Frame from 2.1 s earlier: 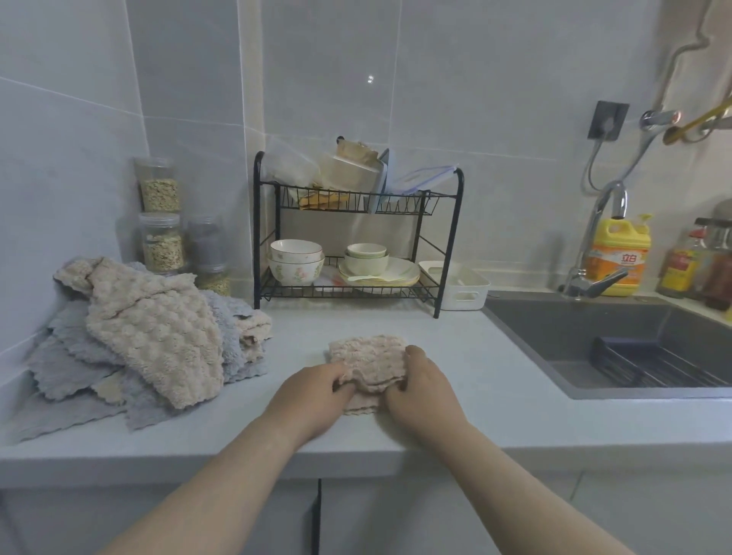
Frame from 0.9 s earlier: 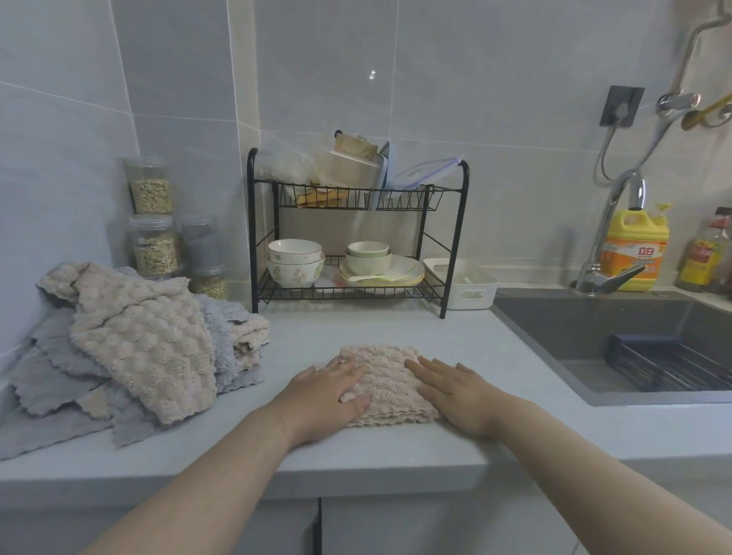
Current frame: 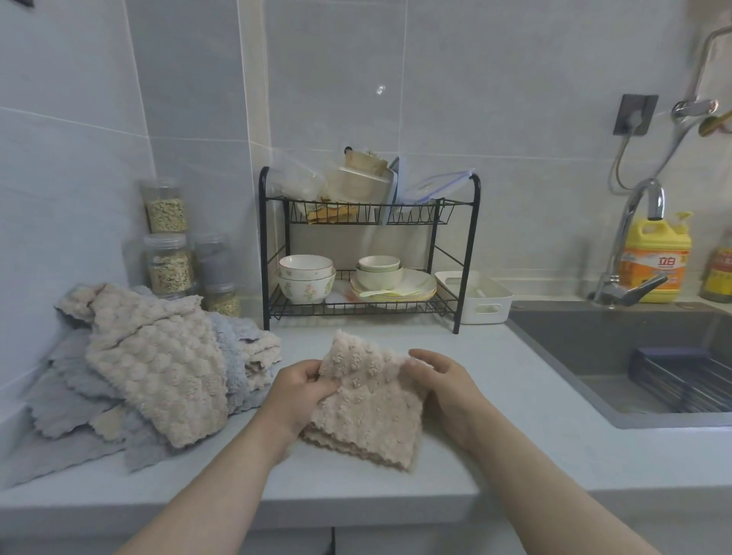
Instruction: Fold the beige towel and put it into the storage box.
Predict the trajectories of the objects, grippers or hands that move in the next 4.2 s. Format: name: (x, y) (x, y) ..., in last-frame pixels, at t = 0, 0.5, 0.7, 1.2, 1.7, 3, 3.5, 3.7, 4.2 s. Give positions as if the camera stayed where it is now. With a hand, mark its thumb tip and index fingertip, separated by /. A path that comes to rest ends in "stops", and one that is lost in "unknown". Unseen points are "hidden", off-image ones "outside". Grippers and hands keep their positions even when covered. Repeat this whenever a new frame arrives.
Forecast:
beige textured towel: (367, 400) (383, 370) (383, 368) (381, 388) (385, 373) (388, 317) (448, 106) (569, 39) outside
left hand: (339, 383)/(347, 377) (355, 369)/(359, 358) (352, 377)/(360, 353) (357, 351)/(350, 368) (361, 379)/(357, 361) (356, 322)/(361, 312) (420, 88)/(424, 132) (549, 53)/(538, 97) outside
right hand: (395, 369)/(399, 358) (410, 377)/(408, 361) (414, 379)/(408, 354) (415, 349)/(415, 370) (409, 375)/(410, 357) (414, 325)/(412, 318) (481, 135)/(480, 137) (609, 77)/(609, 85) unknown

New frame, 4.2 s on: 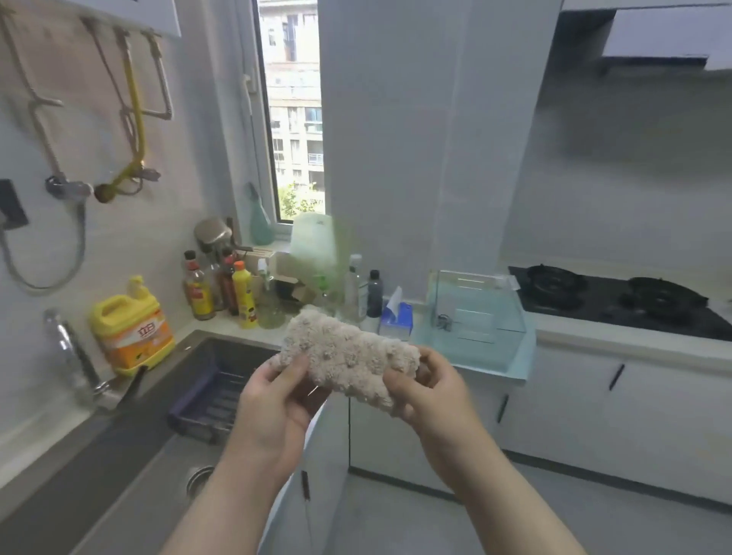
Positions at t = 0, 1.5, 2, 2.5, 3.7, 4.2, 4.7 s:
beige textured towel: (348, 357) (478, 271) (468, 316) (460, 316) stops
left hand: (306, 360)/(314, 345) (455, 248)/(470, 254) (454, 280)/(475, 292) (457, 287)/(466, 288) (453, 253)/(455, 253) (433, 234)/(437, 232) (461, 258)/(447, 244)
right hand: (378, 378)/(387, 356) (475, 274)/(484, 267) (486, 292)/(469, 301) (475, 297)/(460, 304) (471, 268)/(467, 271) (468, 240)/(463, 238) (488, 246)/(479, 242)

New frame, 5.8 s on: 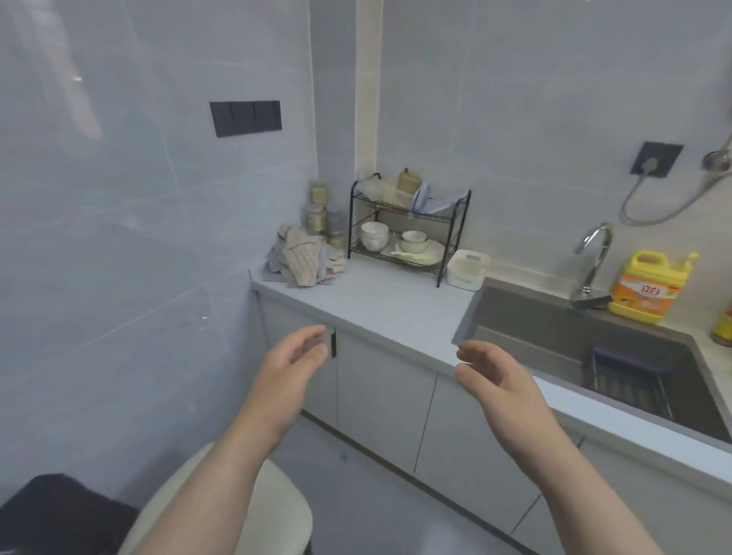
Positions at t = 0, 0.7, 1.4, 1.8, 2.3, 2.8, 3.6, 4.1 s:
beige textured towel: (301, 254) (301, 254) (301, 254) (301, 254) (304, 250) (303, 244) (367, 253) (369, 301)
left hand: (325, 347)/(331, 327) (331, 242)/(332, 236) (292, 214)/(292, 214) (291, 235)/(290, 231) (300, 232)/(305, 217) (297, 219)/(297, 218) (350, 231)/(350, 234) (349, 291)/(359, 284)
right hand: (456, 365)/(454, 343) (397, 238)/(395, 230) (331, 215)/(330, 217) (305, 230)/(303, 229) (310, 228)/(307, 229) (322, 222)/(322, 225) (394, 249)/(397, 252) (382, 297)/(392, 299)

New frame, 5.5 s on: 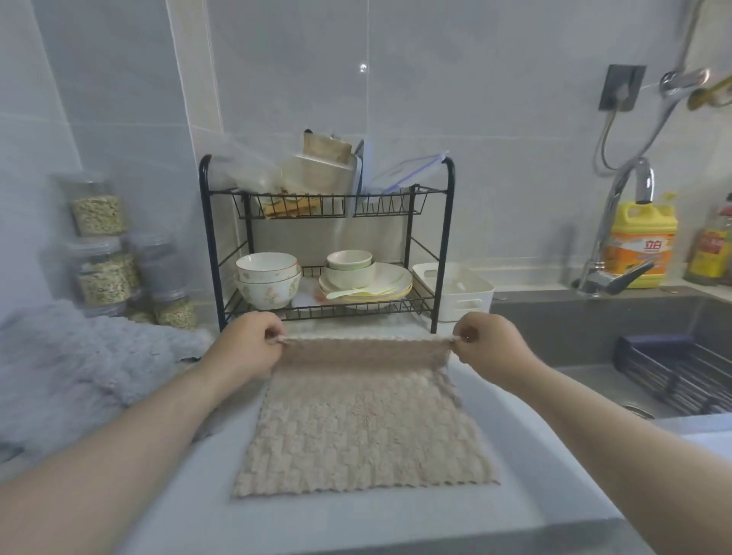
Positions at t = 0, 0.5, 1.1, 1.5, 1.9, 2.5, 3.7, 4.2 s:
beige textured towel: (364, 414) (370, 442) (362, 450) (359, 443) (366, 432) (380, 425) (336, 428) (335, 429)
left hand: (278, 341)/(286, 346) (254, 429)/(265, 428) (245, 481)/(249, 487) (312, 446)/(318, 398) (292, 428)/(292, 395) (307, 448)/(304, 401) (294, 422)/(312, 390) (306, 442)/(315, 451)
right hand: (458, 341)/(456, 342) (497, 417)/(491, 419) (498, 480)/(489, 480) (407, 436)/(415, 413) (442, 399)/(457, 415) (460, 354)/(460, 338) (367, 385)/(357, 369) (362, 412)/(371, 412)

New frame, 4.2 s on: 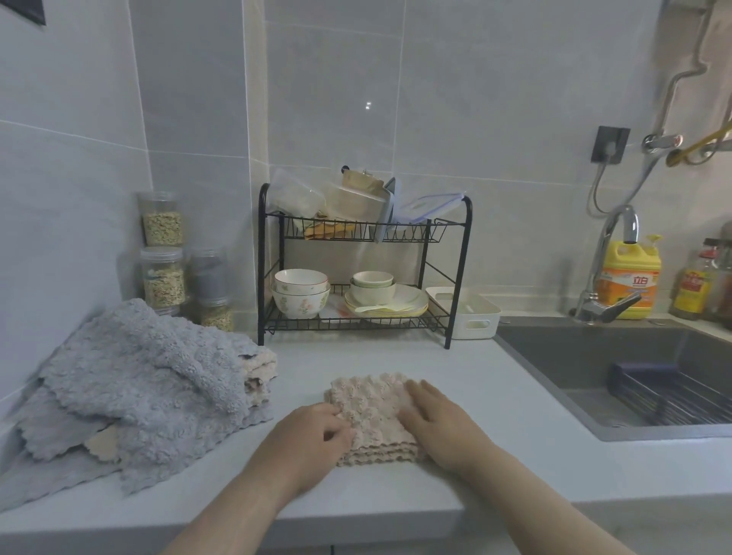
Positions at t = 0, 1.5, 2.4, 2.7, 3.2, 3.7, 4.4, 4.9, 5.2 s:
beige textured towel: (375, 418) (402, 386) (405, 392) (400, 366) (416, 250) (555, 125) outside hidden hidden
left hand: (354, 426)/(359, 435) (358, 405)/(375, 385) (374, 412)/(373, 379) (366, 376)/(367, 346) (395, 245)/(402, 244) (505, 146)/(516, 144) outside unknown
right hand: (400, 403)/(402, 408) (440, 407)/(428, 371) (434, 403)/(435, 372) (426, 371)/(430, 346) (445, 262)/(442, 244) (604, 145)/(603, 143) unknown

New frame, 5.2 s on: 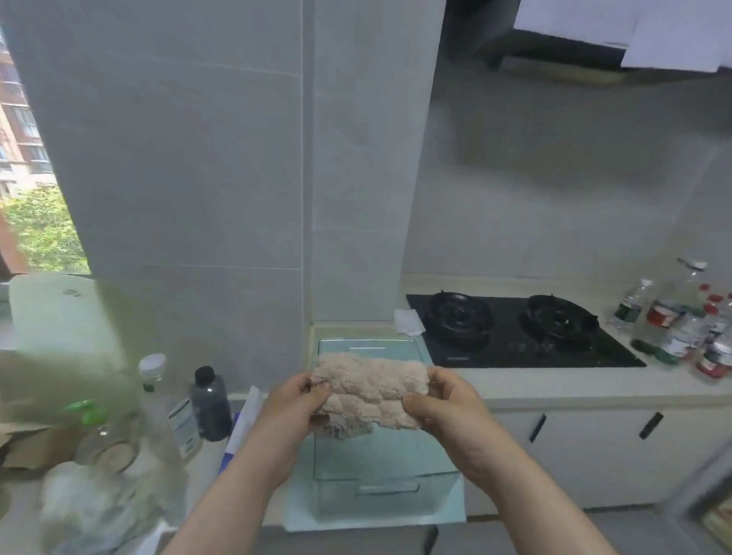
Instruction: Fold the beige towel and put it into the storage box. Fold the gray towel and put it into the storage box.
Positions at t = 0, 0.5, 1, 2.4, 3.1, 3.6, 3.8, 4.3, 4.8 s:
beige textured towel: (369, 391) (402, 367) (380, 396) (361, 400) (374, 397) stops
left hand: (326, 388)/(338, 381) (353, 384)/(360, 392) (355, 414)/(346, 399) (352, 414)/(348, 404) (357, 380)/(359, 383) (350, 304)/(364, 305) (364, 290)/(365, 289) (405, 342)/(409, 327) unknown
right hand: (404, 408)/(399, 384) (411, 374)/(414, 368) (378, 412)/(376, 406) (361, 380)/(350, 378) (385, 364)/(381, 371) (412, 311)/(404, 311) (412, 292)/(403, 291) (448, 315)/(434, 309) outside

